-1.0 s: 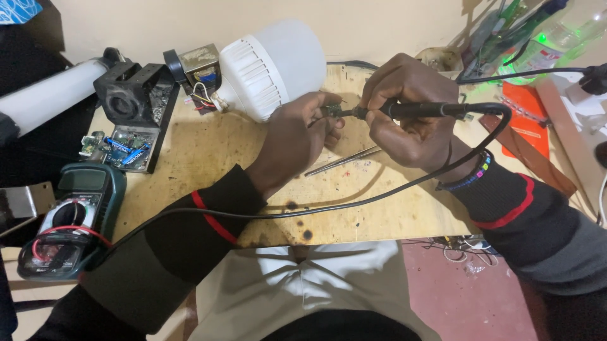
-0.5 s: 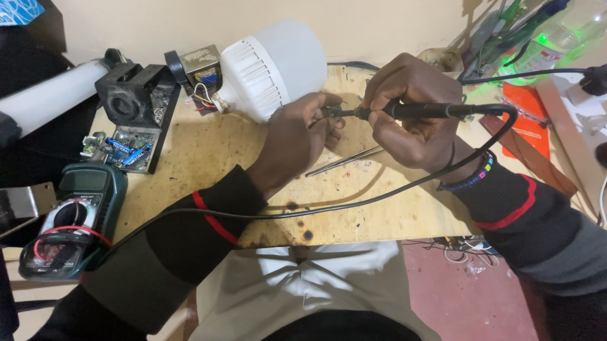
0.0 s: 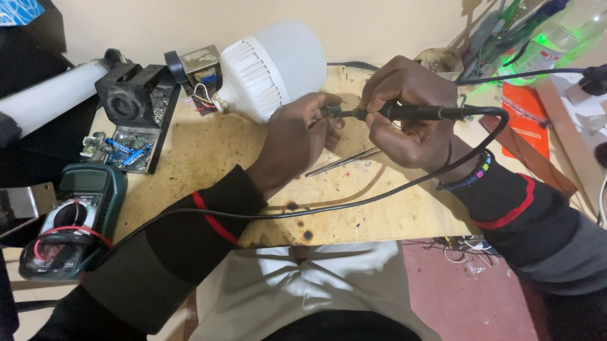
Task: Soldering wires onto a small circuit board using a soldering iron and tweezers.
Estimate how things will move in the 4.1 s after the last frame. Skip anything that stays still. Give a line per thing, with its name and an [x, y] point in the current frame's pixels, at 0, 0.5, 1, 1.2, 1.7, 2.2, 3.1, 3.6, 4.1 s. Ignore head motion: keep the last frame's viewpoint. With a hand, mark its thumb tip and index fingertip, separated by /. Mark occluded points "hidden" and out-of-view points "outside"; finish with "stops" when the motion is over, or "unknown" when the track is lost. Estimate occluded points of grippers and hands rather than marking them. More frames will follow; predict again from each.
black soldering iron: [413, 113] [410, 112] [408, 110] [418, 103] [439, 66] [436, 68] [430, 70] stops
right hand: [371, 111]/[373, 113] [370, 117]/[369, 115] [369, 113]/[366, 116] [373, 105]/[377, 105] [404, 60]/[409, 64] [401, 62]/[404, 67] [395, 64]/[400, 68] stops

